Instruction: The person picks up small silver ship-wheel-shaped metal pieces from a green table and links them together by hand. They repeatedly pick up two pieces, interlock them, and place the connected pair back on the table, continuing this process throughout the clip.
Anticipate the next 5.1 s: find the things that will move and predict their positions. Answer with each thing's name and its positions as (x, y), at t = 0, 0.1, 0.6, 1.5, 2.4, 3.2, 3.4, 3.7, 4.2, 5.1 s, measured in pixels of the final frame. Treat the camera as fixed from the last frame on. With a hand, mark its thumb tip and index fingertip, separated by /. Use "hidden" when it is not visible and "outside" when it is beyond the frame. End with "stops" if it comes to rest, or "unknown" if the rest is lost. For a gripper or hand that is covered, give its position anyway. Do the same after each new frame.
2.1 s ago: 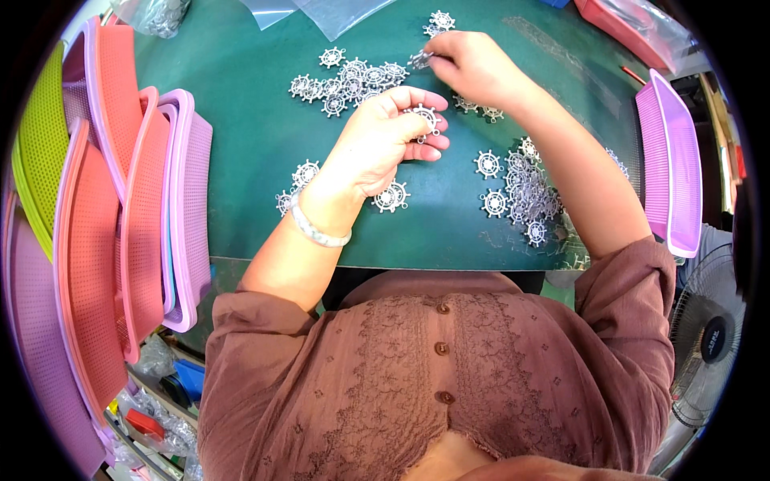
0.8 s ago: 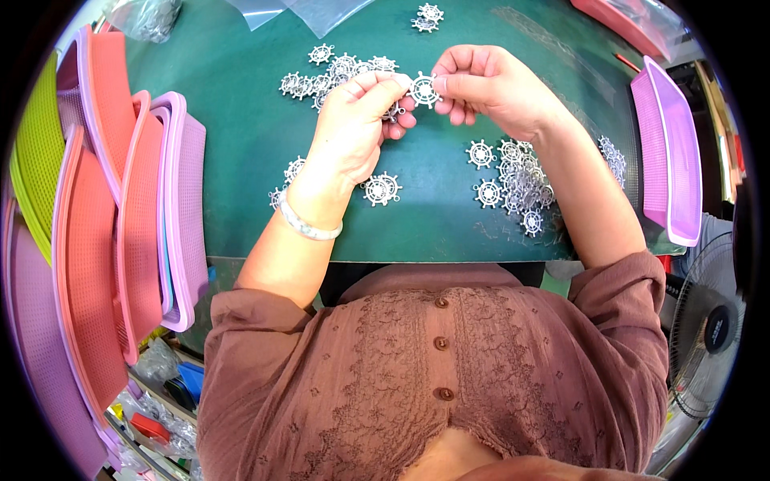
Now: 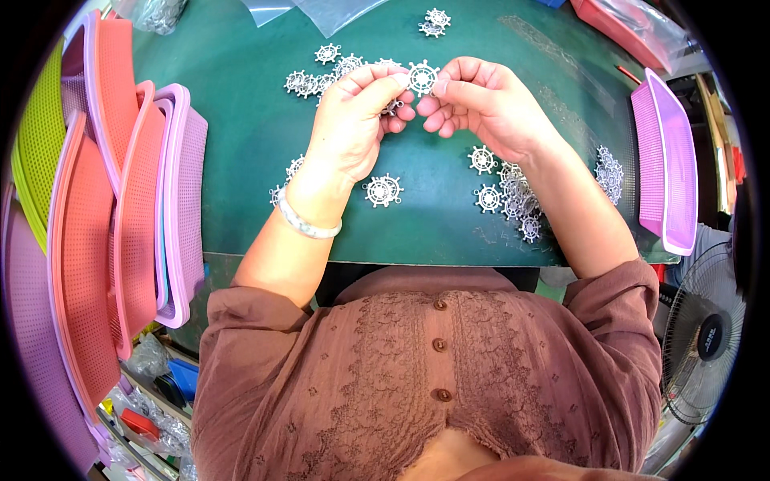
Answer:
small bunch of silver ship-wheel charms: (390, 107) (390, 107) (389, 107) (387, 107) (346, 86) (355, 89) (373, 96) (381, 102) (374, 98) (361, 91)
silver ship-wheel charm: (421, 78) (422, 79) (420, 80) (421, 84) (442, 93) (432, 101) stops
silver ship-wheel charm: hidden hidden hidden hidden hidden (402, 49) (407, 54) (407, 63) (411, 65) (421, 67)
left hand: (401, 76)/(404, 76) (402, 77)/(405, 76) (399, 78)/(402, 78) (400, 77)/(402, 77) (347, 55)/(356, 55) (355, 58)/(362, 56) (379, 65)/(386, 66) (391, 70)/(394, 74) unknown
right hand: (439, 81)/(435, 90) (439, 83)/(435, 91) (438, 85)/(434, 93) (433, 96)/(434, 103) (453, 99)/(458, 107) (416, 52)/(413, 51) (424, 57)/(418, 62) (424, 69)/(418, 71) (428, 70)/(419, 71) (436, 69)/(434, 71)

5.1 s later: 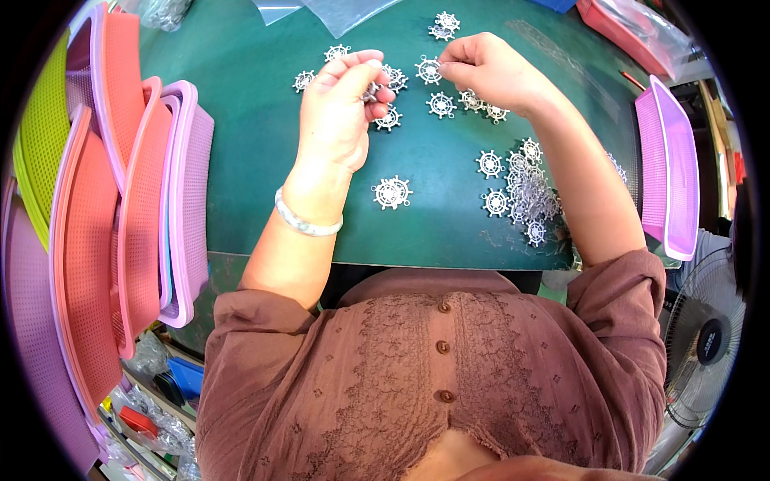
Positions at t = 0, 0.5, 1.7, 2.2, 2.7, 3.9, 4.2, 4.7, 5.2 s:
small bunch of silver ship-wheel charms: (371, 93) (413, 124) (418, 132) (422, 210) (421, 229) (413, 221) (417, 232) (415, 227) (418, 219)
silver ship-wheel charm: (430, 70) (434, 93) (450, 98) (462, 181) (459, 204) (464, 218) (460, 223) (454, 223) (450, 221)
left hand: (375, 63)/(381, 59) (432, 99)/(428, 105) (438, 97)/(441, 106) (443, 171)/(446, 183) (438, 190)/(449, 203) (397, 219)/(429, 176) (409, 227)/(430, 180) (405, 223)/(422, 176) (421, 226)/(428, 176)
right hand: (445, 72)/(443, 74) (436, 71)/(430, 76) (467, 91)/(461, 101) (481, 164)/(478, 182) (481, 187)/(477, 204) (488, 206)/(479, 217) (484, 213)/(474, 222) (479, 214)/(470, 221) (469, 214)/(464, 222)

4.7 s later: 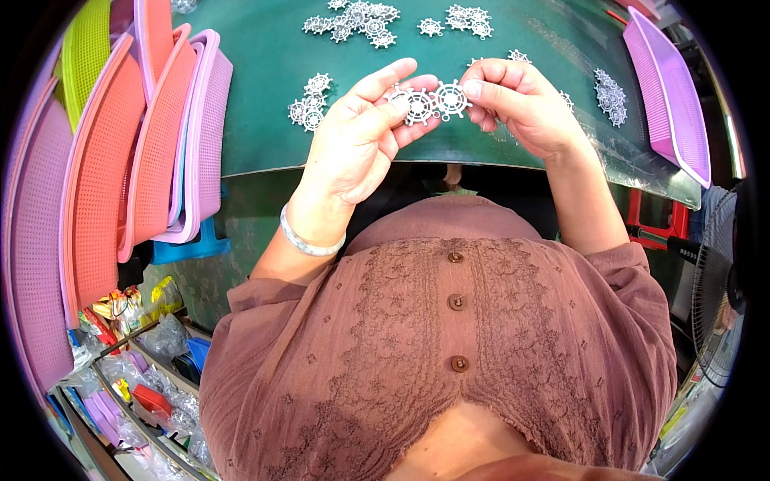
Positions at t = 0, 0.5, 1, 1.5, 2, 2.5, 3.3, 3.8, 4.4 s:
small bunch of silver ship-wheel charms: (413, 106) (415, 102) (415, 104) (405, 105) (397, 104) (421, 94) (452, 93) (437, 100) (439, 103)
silver ship-wheel charm: (449, 100) (445, 101) (441, 107) (431, 110) (424, 108) (452, 100) (481, 100) (467, 103) (468, 104)
left hand: (401, 97)/(414, 65) (417, 102)/(421, 68) (425, 106)/(426, 74) (414, 110)/(411, 77) (411, 108)/(409, 74) (437, 93)/(435, 62) (468, 99)/(462, 70) (446, 102)/(445, 75) (433, 106)/(446, 76)
right hand: (469, 86)/(464, 99) (461, 90)/(460, 105) (560, 306)/(550, 268) (588, 323)/(579, 288) (641, 347)/(637, 309) (648, 298)/(646, 247) (496, 104)/(485, 96) (485, 107)/(471, 100) (488, 105)/(472, 98)

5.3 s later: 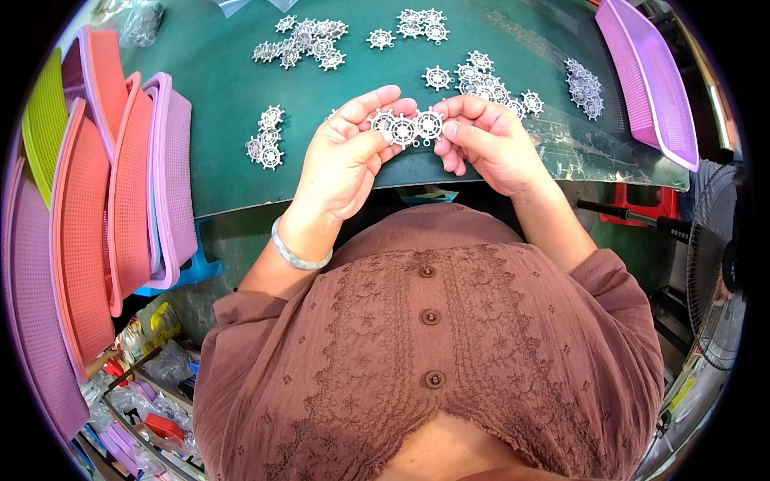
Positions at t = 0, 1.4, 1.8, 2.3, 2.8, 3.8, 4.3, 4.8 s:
small bunch of silver ship-wheel charms: (392, 127) (405, 129) (404, 144) (282, 118) (233, 108) (229, 112) stops
silver ship-wheel charm: (428, 125) (444, 126) hidden hidden hidden hidden hidden hidden
left hand: (390, 129)/(397, 92) (394, 135)/(412, 97) (406, 134)/(425, 123) (288, 109)/(295, 87) (237, 103)/(233, 92) (289, 131)/(273, 110) (283, 142)/(269, 121) (295, 147)/(292, 120)
right hand: (449, 125)/(431, 118) (435, 130)/(437, 124) (411, 154)/(404, 127) (407, 155)/(400, 134) (404, 154)/(396, 137) (403, 152)/(396, 137) (400, 153)/(393, 138) (394, 149)/(388, 138)

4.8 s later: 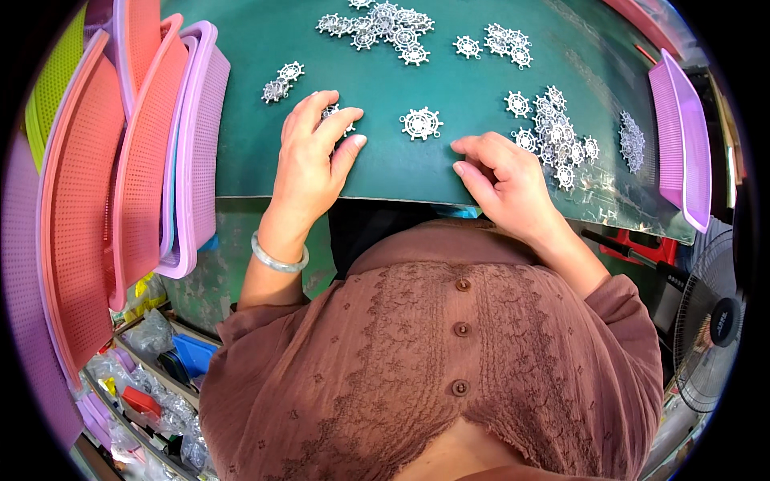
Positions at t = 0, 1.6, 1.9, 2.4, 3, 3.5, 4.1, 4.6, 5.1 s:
silver ship-wheel charm: (336, 119) (394, 113) (394, 115) (386, 130) (391, 130) (395, 134) (410, 141) stops
silver ship-wheel charm: (421, 123) (421, 123) (421, 123) (423, 122) (434, 130) (437, 136) (439, 137) stops
left hand: (354, 139)/(357, 109) (394, 129)/(389, 99) (396, 127)/(395, 98) (390, 137)/(398, 117) (389, 136)/(399, 108) (392, 141)/(405, 111) (402, 148)/(419, 113) (403, 142)/(422, 113) (401, 148)/(418, 111)
right hand: (465, 166)/(461, 152) (468, 165)/(462, 153) (466, 165)/(462, 150) (435, 136)/(430, 92) (452, 128)/(446, 89) (450, 141)/(440, 105) (456, 137)/(445, 119) (463, 134)/(451, 121) (468, 131)/(457, 120)

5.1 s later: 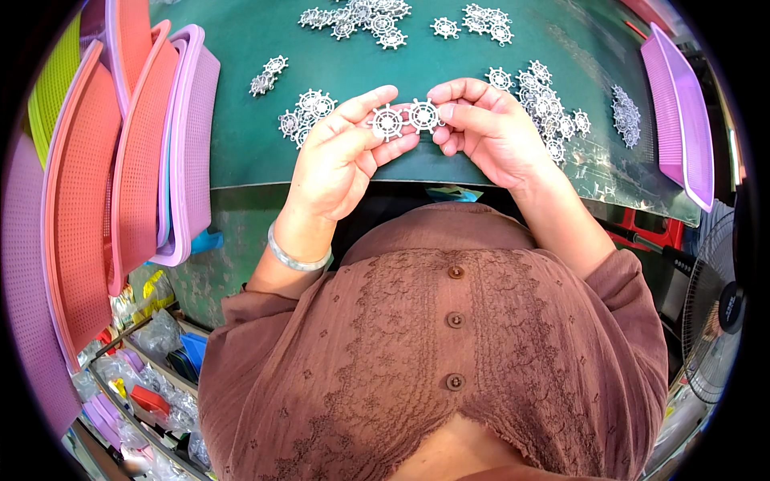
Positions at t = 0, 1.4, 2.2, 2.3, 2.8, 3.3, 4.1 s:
right hand: (447, 107)/(435, 98) (442, 107)/(433, 100) (443, 107)/(433, 102) (444, 108)/(433, 102) (445, 111)/(434, 103) (441, 116)/(431, 105) (437, 123)/(430, 113)

